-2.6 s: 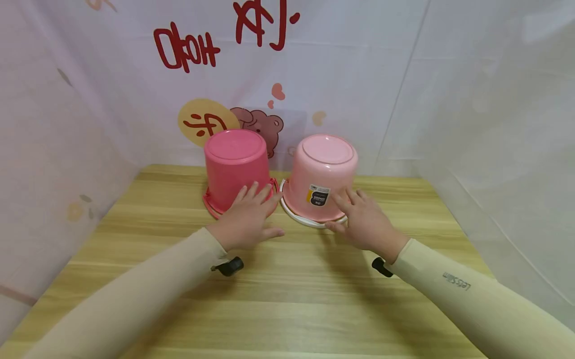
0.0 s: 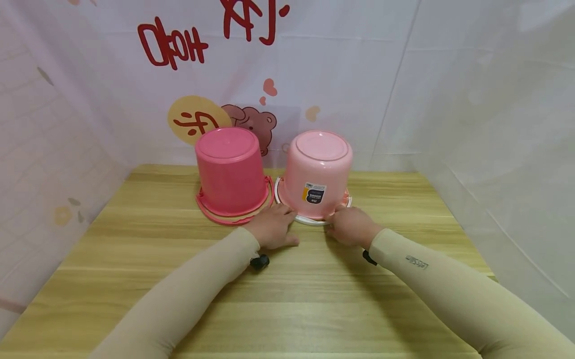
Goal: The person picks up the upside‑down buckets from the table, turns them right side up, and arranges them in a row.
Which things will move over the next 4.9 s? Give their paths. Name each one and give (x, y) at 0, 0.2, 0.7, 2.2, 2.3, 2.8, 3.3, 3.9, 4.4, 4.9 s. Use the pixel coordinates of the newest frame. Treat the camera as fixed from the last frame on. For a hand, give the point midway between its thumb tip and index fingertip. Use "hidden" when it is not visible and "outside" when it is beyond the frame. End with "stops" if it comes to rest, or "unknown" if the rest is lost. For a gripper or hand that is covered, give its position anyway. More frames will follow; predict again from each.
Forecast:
light pink bucket with white handle: (316, 176) (316, 176) (316, 176) (316, 175) (317, 175) (318, 172) (316, 170) (314, 165) (311, 156) (311, 159)
left hand: (299, 227) (299, 227) (300, 226) (298, 218) (297, 217) (295, 211) (293, 210) (297, 198) (301, 180) (300, 171)
right hand: (331, 232) (330, 232) (331, 230) (332, 224) (331, 224) (330, 219) (330, 216) (329, 208) (325, 183) (323, 178)

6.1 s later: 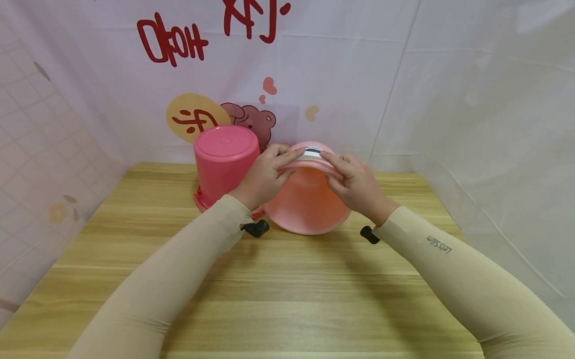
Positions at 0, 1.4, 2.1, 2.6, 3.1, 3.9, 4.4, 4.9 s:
light pink bucket with white handle: (308, 187) (309, 190) (310, 190) (309, 188) (310, 186) (307, 178) (309, 174) (308, 172)
left hand: (301, 160) (284, 161) (290, 154) (293, 148) (287, 150) (281, 144) (280, 149) (275, 147)
right hand: (325, 165) (328, 158) (331, 158) (332, 154) (335, 149) (344, 154) (348, 152) (344, 156)

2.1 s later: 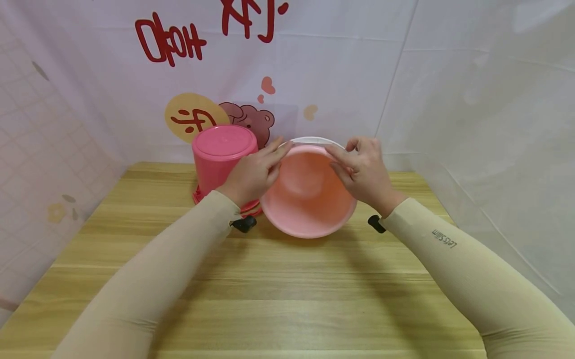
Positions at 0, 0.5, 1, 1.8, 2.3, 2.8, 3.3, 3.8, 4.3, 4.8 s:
light pink bucket with white handle: (308, 189) (307, 187) (308, 185) (305, 177) (307, 174) (306, 171) (306, 168) stops
left hand: (288, 153) (291, 148) (285, 150) (279, 143) (278, 148) (273, 146) (276, 150) (279, 150) stops
right hand: (328, 158) (330, 153) (333, 149) (342, 154) (346, 152) (342, 156) (342, 167) (341, 167) (340, 165) (343, 162)

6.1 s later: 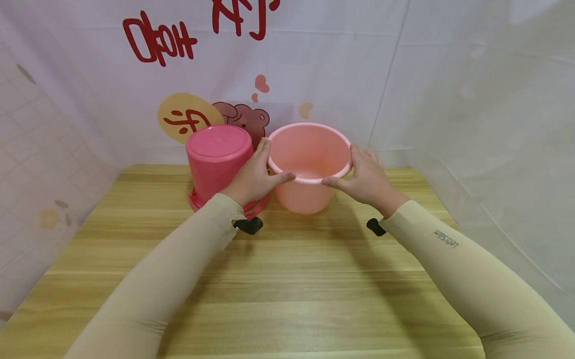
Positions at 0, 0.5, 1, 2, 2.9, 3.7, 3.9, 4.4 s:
left hand: (282, 154) (284, 153) (284, 152) (284, 151) (287, 150) (264, 158) (256, 165) (224, 196)
right hand: (332, 164) (335, 163) (334, 162) (336, 160) (336, 161) (301, 159) (279, 170) (239, 201)

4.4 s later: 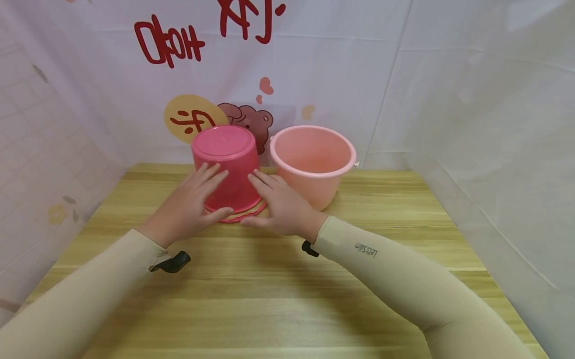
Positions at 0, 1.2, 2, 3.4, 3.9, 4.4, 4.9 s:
hot pink bucket: (227, 171) (227, 171) (226, 171) (203, 183) (204, 179) (200, 172) (200, 160)
left hand: (230, 193) (206, 220) (206, 222) (184, 231) (178, 226) (171, 212) (171, 199)
right hand: (245, 198) (237, 223) (238, 223) (228, 231) (227, 226) (222, 212) (224, 196)

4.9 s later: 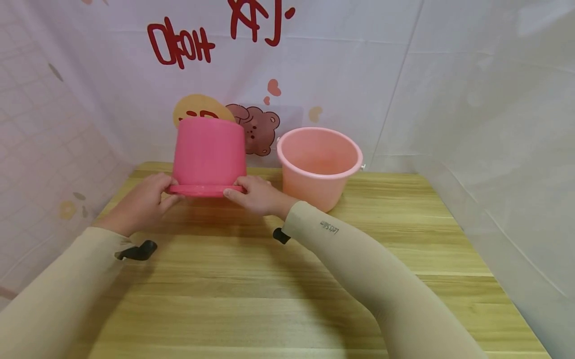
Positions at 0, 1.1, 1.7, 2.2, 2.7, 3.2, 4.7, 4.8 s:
hot pink bucket: (209, 160) (209, 162) (210, 185) (210, 186) (207, 186) (207, 186) (203, 182) (203, 181)
left hand: (179, 197) (187, 170) (186, 159) (187, 158) (175, 162) (173, 156) (168, 154) (166, 155)
right hand: (231, 196) (224, 164) (225, 162) (227, 161) (228, 154) (229, 153) (236, 151) (236, 150)

